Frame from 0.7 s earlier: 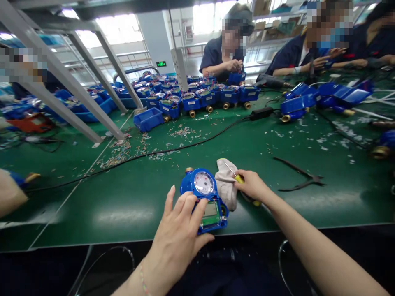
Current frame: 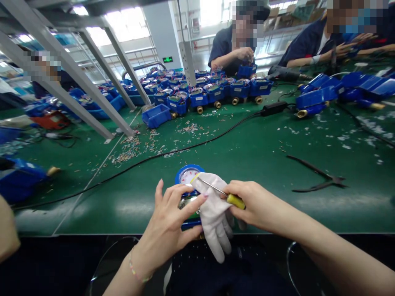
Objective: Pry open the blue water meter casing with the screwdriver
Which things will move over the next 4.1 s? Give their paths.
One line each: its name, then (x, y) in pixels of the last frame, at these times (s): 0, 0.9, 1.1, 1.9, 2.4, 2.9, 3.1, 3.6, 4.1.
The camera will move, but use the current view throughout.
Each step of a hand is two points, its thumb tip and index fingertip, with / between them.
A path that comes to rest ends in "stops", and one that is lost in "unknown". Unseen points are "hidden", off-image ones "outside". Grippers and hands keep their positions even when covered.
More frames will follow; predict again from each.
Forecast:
blue water meter: (189, 191) (189, 188) (189, 189) (192, 195) (190, 192) (195, 193) (195, 191) (201, 194) (200, 182)
yellow-handled screwdriver: (230, 198) (235, 212) (237, 217) (237, 205) (233, 209) (246, 209) (238, 182) (258, 155) (225, 159)
white work glove: (214, 212) (215, 206) (215, 206) (215, 206) (215, 206) (215, 206) (210, 211) (243, 178) (241, 196)
left hand: (197, 219)/(205, 198) (207, 220)/(218, 204) (205, 220)/(217, 202) (207, 224)/(201, 190) (201, 220)/(197, 193) (193, 226)/(197, 183) (185, 209)/(196, 179) (191, 204)/(189, 180) (184, 191)/(167, 168)

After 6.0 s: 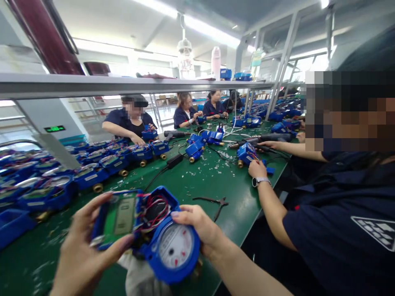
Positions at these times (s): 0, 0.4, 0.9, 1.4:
blue water meter: (157, 234) (224, 189) (231, 189) (231, 190)
left hand: (149, 216)/(129, 189) (218, 190)/(204, 174) (217, 181)/(215, 170) (224, 172)/(226, 177)
right hand: (171, 219)/(167, 219) (237, 167)/(233, 169) (250, 158)/(247, 158) (232, 183)/(235, 177)

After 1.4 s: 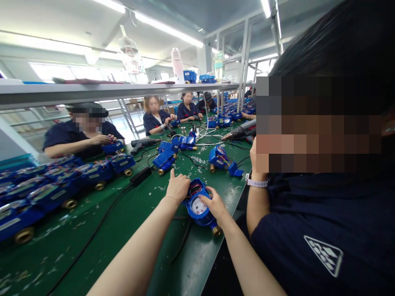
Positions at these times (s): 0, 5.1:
right hand: (199, 197)/(204, 187) (199, 156)/(199, 154)

